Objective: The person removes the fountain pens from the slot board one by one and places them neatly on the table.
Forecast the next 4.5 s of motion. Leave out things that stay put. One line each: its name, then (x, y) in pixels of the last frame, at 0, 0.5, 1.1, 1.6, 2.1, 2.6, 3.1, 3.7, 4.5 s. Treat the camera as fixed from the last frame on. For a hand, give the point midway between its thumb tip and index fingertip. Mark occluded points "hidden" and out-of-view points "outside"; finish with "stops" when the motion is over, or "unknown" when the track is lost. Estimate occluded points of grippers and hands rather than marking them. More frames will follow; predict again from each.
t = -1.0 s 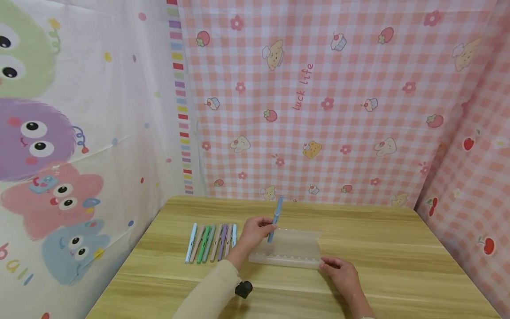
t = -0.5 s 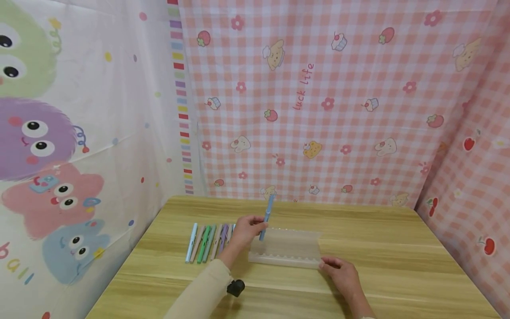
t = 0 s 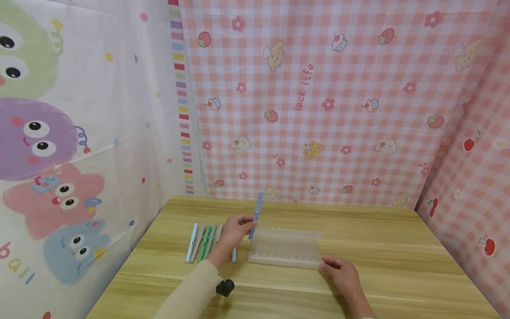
blue fountain pen: (256, 216) (237, 214) (207, 218) (193, 225) (185, 230) (183, 234) (183, 238) stops
left hand: (255, 218) (236, 216) (209, 220) (195, 225) (188, 231) (186, 236) (186, 238) stops

